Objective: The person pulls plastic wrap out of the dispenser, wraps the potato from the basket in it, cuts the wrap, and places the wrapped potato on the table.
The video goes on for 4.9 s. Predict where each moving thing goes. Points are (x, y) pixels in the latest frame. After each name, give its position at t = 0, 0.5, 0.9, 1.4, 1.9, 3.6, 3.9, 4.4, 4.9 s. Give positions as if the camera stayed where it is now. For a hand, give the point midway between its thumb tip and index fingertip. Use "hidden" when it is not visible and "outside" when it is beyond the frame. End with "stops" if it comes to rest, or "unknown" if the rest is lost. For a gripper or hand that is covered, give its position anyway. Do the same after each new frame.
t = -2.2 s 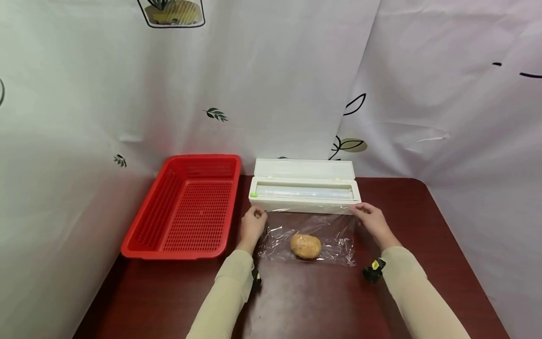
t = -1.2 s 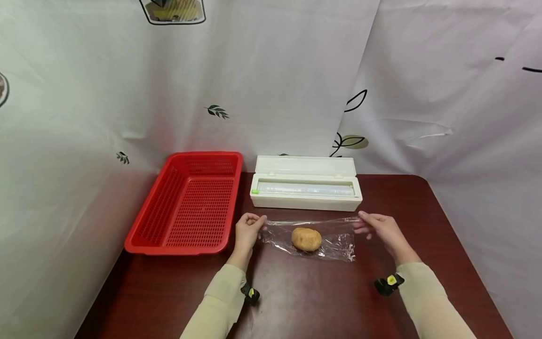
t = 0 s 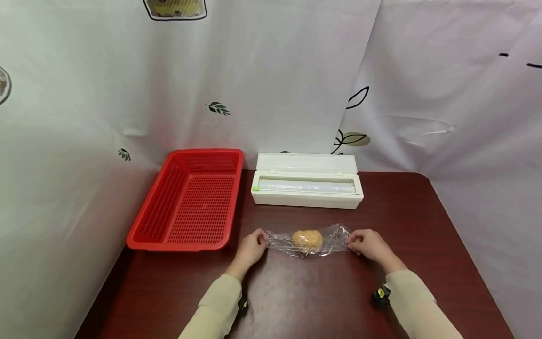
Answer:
left hand: (262, 244) (266, 242) (265, 241) (261, 232) (288, 251) (294, 265) (294, 230) (303, 227) (305, 232)
right hand: (347, 247) (343, 247) (345, 247) (350, 258) (344, 263) (312, 282) (312, 287) (312, 292) (312, 281)

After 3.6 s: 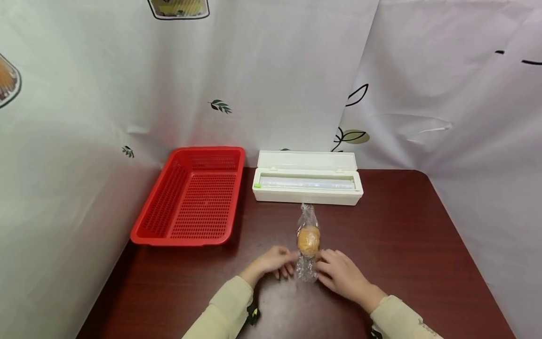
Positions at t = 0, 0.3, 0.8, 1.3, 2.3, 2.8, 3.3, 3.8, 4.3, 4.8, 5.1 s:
left hand: (295, 260) (294, 226) (304, 223) (305, 228) (299, 220) (296, 235) (292, 239) (304, 245) (294, 218) (302, 212) (305, 211)
right hand: (313, 277) (312, 281) (312, 286) (313, 275) (315, 244) (315, 244) (318, 247) (311, 243) (322, 220) (312, 218) (312, 216)

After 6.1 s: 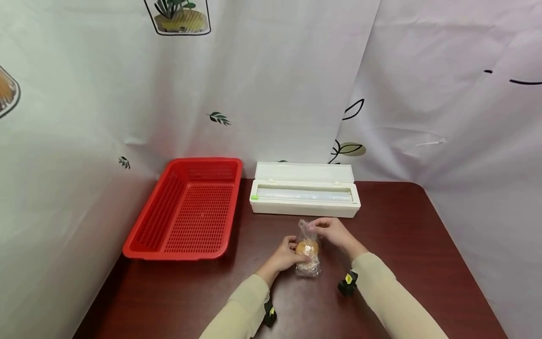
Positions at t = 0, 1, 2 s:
right hand: (306, 231) (310, 256) unknown

